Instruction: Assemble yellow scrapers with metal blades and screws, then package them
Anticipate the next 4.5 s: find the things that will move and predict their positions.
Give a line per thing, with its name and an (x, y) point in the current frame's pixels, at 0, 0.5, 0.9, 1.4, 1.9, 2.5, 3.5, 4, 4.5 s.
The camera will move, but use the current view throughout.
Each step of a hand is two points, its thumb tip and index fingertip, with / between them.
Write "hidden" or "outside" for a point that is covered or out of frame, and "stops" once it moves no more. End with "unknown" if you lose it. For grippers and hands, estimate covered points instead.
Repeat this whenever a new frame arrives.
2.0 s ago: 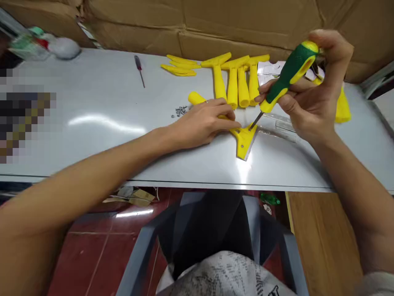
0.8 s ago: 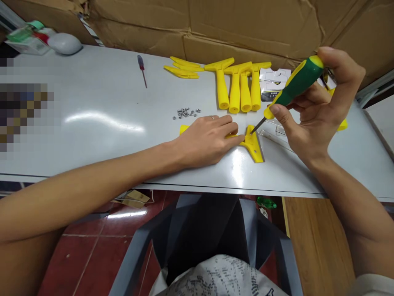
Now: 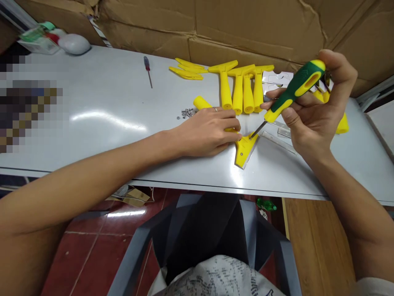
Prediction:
yellow scraper with blade: (231, 131) (231, 130) (231, 129) (232, 130) (232, 135) (233, 140) (232, 130) stops
left hand: (233, 136)/(235, 140) (234, 137)/(235, 140) (234, 135)/(237, 139) (234, 134)/(238, 137) (238, 135)/(236, 139) (238, 137)/(235, 141) (235, 131)/(239, 135) (232, 130)/(239, 136) (228, 129)/(240, 136)
right hand: (276, 122)/(318, 61) (279, 128)/(319, 64) (277, 138)/(309, 66) (273, 132)/(305, 69) (276, 132)/(322, 64) (264, 125)/(318, 67) (283, 135)/(327, 67) (276, 126)/(318, 72) unknown

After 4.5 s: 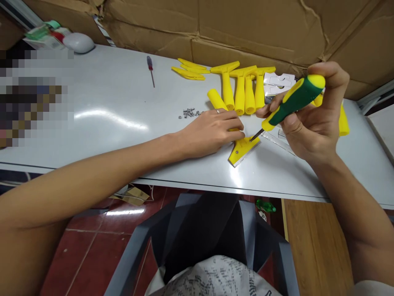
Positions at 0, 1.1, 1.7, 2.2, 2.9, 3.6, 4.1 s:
green and yellow screwdriver: hidden (290, 107) (291, 106) (291, 107) (293, 106) (309, 93) (281, 115)
yellow scraper with blade: (233, 130) (233, 130) (233, 140) (237, 147) (238, 149) (239, 142) (225, 90)
left hand: (229, 130)/(241, 136) (235, 131)/(238, 137) (240, 138)/(236, 142) (241, 140)/(234, 150) (243, 144)/(247, 144) (239, 145)/(247, 139) (228, 104)/(230, 105)

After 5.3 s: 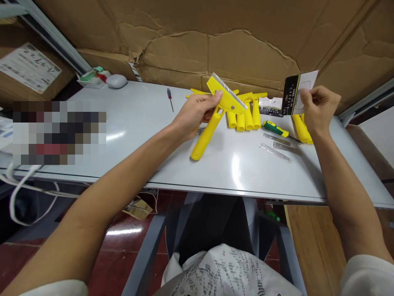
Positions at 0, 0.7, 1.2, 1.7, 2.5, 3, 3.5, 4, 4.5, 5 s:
yellow scraper with blade: hidden (218, 89) (223, 92) (235, 101) (261, 142) (256, 130) (308, 121) (309, 124) (306, 121) (306, 121)
black and white packaging card: (298, 93) (270, 107) (271, 108) (265, 108) (248, 125) (240, 116) (300, 99) (298, 101) (301, 102) (301, 102)
right hand: (296, 89)/(300, 103) (277, 112)/(275, 115) (273, 115)/(274, 118) (261, 117)/(275, 107) (241, 136)/(249, 108) (241, 133)/(240, 124) (302, 104)/(308, 100) (299, 109)/(302, 105) (330, 100)/(334, 104) (308, 109)/(319, 107)

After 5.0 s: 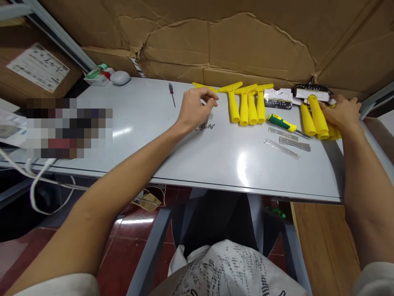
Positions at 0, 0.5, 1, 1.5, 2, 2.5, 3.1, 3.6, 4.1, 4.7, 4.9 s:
yellow scraper body: (233, 102) (233, 102) (232, 104) (255, 88) (243, 139) (236, 149) stops
metal blade: (281, 149) (281, 149) (281, 149) (281, 149) (281, 149) (273, 147) (267, 124) (260, 121) (259, 120) (262, 125) (262, 126)
left hand: (209, 102)/(218, 102) (229, 100)/(229, 93) (232, 101)/(228, 91) (244, 102)/(247, 91) (234, 143)/(242, 140) (233, 158)/(228, 152) (247, 121)/(239, 129) (250, 131)/(242, 135) (253, 137)/(242, 138) (257, 144)/(248, 142) (255, 144)/(248, 143)
right hand: (320, 100)/(332, 98) (347, 90)/(348, 88) (348, 87)/(342, 86) (309, 81)/(298, 77) (276, 114)/(267, 120) (273, 150)/(270, 145) (262, 118)/(272, 124) (258, 120)/(264, 122) (262, 125)/(258, 114) (255, 126)/(267, 126) (256, 126)/(268, 125)

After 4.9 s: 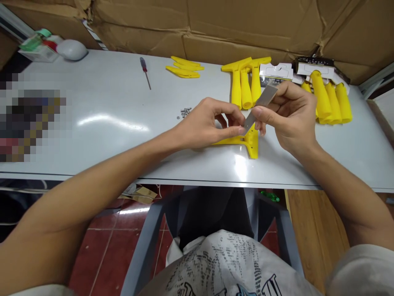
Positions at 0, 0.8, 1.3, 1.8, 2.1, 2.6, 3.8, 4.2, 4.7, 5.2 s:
yellow scraper body: (228, 141) (228, 141) (228, 141) (228, 141) (228, 141) (228, 141) (230, 134) (230, 130) stops
metal blade: (259, 109) (257, 108) (252, 109) (248, 113) (247, 115) (252, 112) (255, 130) (253, 124) stops
left hand: (250, 133)/(241, 132) (251, 131)/(237, 128) (261, 137)/(236, 130) (263, 144)/(234, 135) (263, 148)/(233, 138) (260, 132)/(238, 130) (226, 138)/(229, 131) (226, 134)/(229, 128) (228, 130)/(233, 127) (227, 131)/(233, 128)
right hand: (251, 110)/(266, 109) (255, 102)/(264, 108) (257, 113)/(258, 102) (251, 115)/(254, 110) (253, 120)/(254, 111) (250, 113)/(260, 87) (245, 132)/(249, 99) (242, 128)/(244, 102) (240, 121)/(249, 101) (239, 119)/(255, 110)

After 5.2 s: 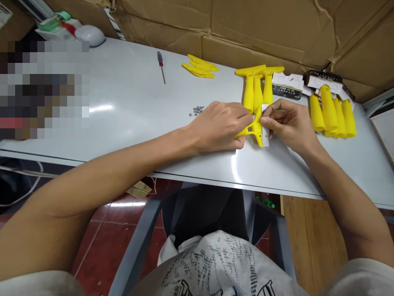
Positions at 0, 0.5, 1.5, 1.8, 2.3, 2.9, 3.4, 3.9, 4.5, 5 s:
yellow scraper body: (241, 132) (240, 131) (240, 135) (239, 138) (240, 134) (239, 134) (237, 129) (238, 131) (239, 118) (240, 119)
metal blade: (265, 126) (263, 123) (262, 128) (262, 131) (262, 128) (262, 130) (276, 111) (279, 108) (274, 104) (271, 107)
left hand: (237, 132)/(242, 131) (235, 133)/(240, 129) (237, 132)/(238, 130) (236, 133)/(238, 132) (236, 131)/(239, 129) (235, 131)/(240, 129) (232, 130)/(242, 120) (232, 134)/(241, 123) (235, 119)/(247, 108) (236, 122)/(248, 110)
right hand: (251, 122)/(266, 115) (252, 124)/(264, 112) (251, 126)/(264, 112) (251, 128)/(265, 112) (251, 124)/(266, 112) (251, 127)/(265, 112) (264, 109)/(279, 112) (269, 106)/(286, 109) (272, 109)/(279, 102) (260, 114)/(271, 104)

